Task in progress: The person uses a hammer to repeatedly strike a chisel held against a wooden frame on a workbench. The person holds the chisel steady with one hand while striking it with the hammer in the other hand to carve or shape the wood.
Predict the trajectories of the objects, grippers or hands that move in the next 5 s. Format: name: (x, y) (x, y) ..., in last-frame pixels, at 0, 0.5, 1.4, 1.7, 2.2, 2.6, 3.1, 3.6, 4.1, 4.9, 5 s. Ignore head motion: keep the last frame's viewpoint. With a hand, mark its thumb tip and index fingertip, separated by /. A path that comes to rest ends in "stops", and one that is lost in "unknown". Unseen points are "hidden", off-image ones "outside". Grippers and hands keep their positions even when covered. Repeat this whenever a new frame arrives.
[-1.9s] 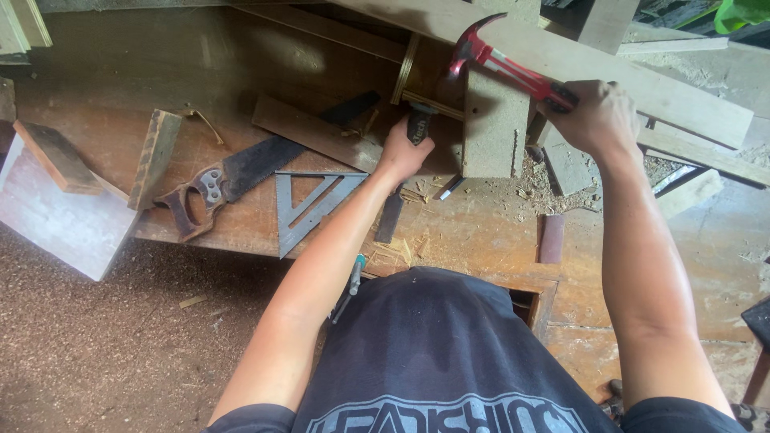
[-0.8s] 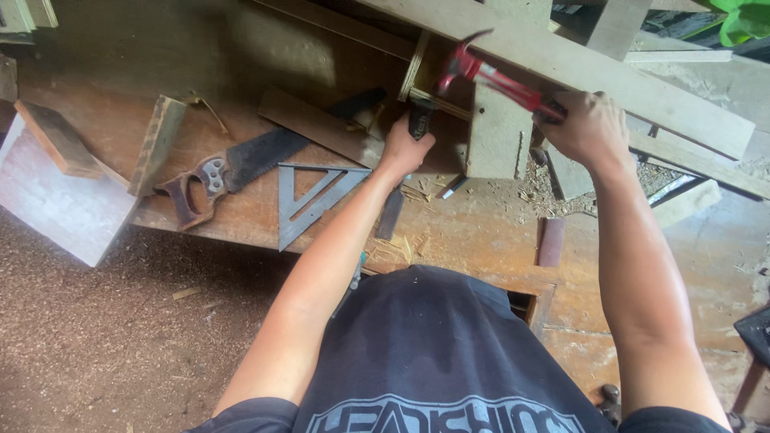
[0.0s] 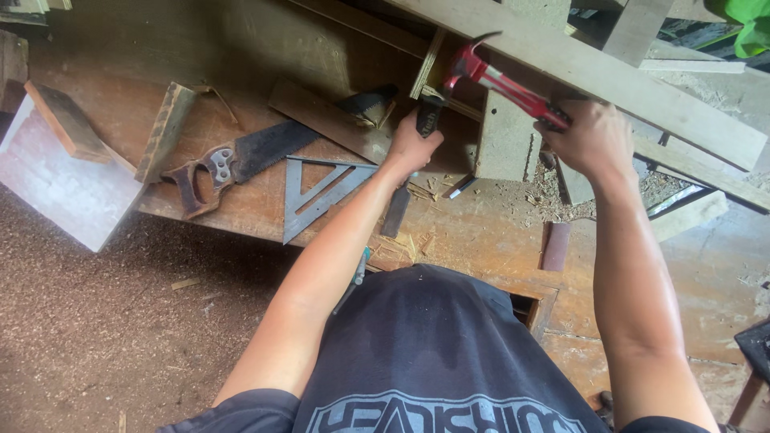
red claw hammer: (503, 84) (469, 121) (468, 171) (485, 188) (530, 140) (513, 92) (507, 75) (520, 62) (505, 78) stops
black-handled chisel: (410, 166) (372, 160) (398, 187) (405, 181) (417, 157) (422, 173) (422, 164) (422, 162) (416, 161) (423, 163) (419, 158)
left hand: (435, 135)/(432, 121) (391, 115)/(381, 114) (430, 150)/(422, 131) (439, 136)/(429, 130) (453, 124)/(441, 116) (455, 139)/(441, 118) (456, 133)/(446, 114) (448, 127)/(433, 106) (444, 126)/(432, 108) (457, 142)/(450, 128) (454, 131)/(445, 119)
right hand: (534, 128)/(550, 119) (488, 168)/(505, 173) (473, 214)/(493, 225) (483, 232)/(499, 236) (530, 194)/(538, 200) (551, 121)/(572, 102) (538, 112)/(557, 103) (542, 109)/(562, 99) (541, 114)/(561, 110) (527, 120)/(552, 115) (524, 122)/(549, 119)

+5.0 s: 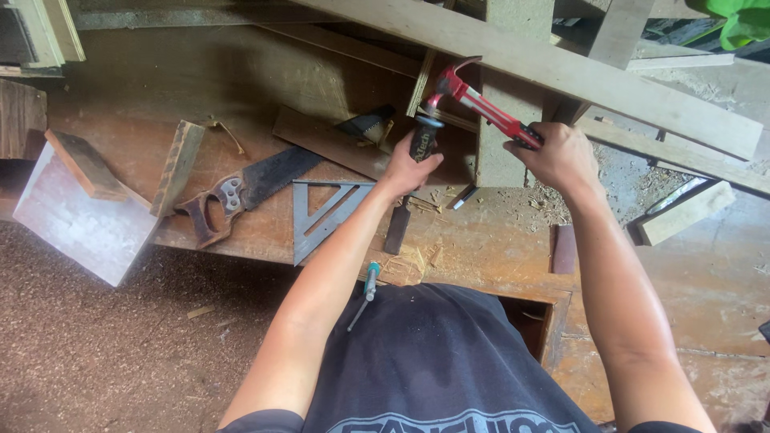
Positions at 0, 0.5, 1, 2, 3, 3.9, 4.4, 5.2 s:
red claw hammer: (484, 107) (494, 105) (517, 117) (518, 105) (516, 108) (518, 110) (506, 132) (509, 132)
black-handled chisel: (410, 184) (431, 191) (426, 189) (420, 187) (423, 178) (427, 190) (413, 177) (422, 176)
left hand: (442, 157)/(432, 146) (465, 173)/(459, 150) (462, 166)/(455, 139) (452, 158)/(443, 146) (453, 151)/(445, 137) (464, 169)/(457, 157) (434, 138)/(422, 130) (456, 141)/(443, 128)
right hand: (506, 148)/(531, 143) (510, 145)/(534, 142) (536, 158)/(557, 156) (533, 150)/(555, 143) (529, 157)/(551, 156) (528, 161)/(548, 158) (522, 178)/(540, 176) (524, 181)/(544, 181)

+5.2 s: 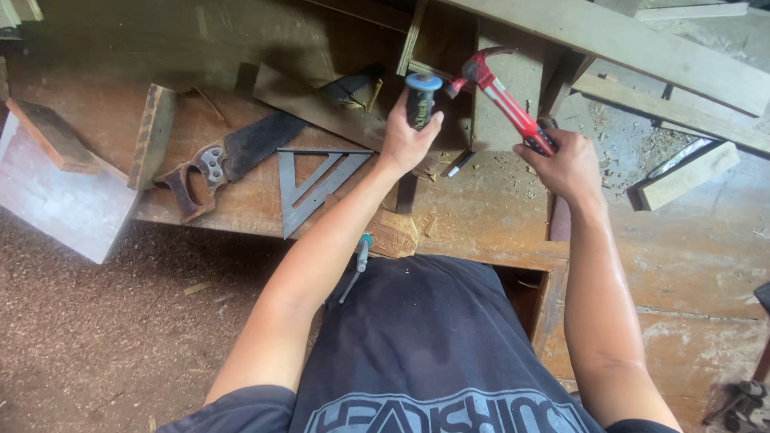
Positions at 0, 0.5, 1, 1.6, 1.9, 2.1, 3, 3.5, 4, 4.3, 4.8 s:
red claw hammer: (503, 101) (509, 96) (502, 96) (527, 33) (505, 58) (509, 45) (501, 62) (516, 48) (528, 51) (522, 68) (531, 56)
black-handled chisel: (413, 148) (416, 153) (420, 150) (420, 154) (421, 154) (424, 156) (427, 160) (430, 150) (436, 156) (435, 157) (432, 150)
left hand: (447, 110)/(433, 95) (445, 117)/(434, 103) (448, 117)/(439, 104) (447, 121)/(436, 107) (445, 119)/(432, 99) (450, 124)/(439, 112) (457, 129)/(448, 109) (460, 118)/(452, 99) (466, 128)/(460, 111) (464, 128)/(457, 109) (461, 117)/(452, 96)
right hand: (517, 152)/(538, 152) (518, 147)/(535, 139) (514, 146)/(532, 139) (553, 87)/(574, 75) (536, 95)/(554, 74) (536, 91)/(557, 71) (538, 98)/(557, 85) (543, 95)/(564, 80) (553, 97)/(574, 85) (552, 110)/(578, 108) (553, 101)/(577, 90)

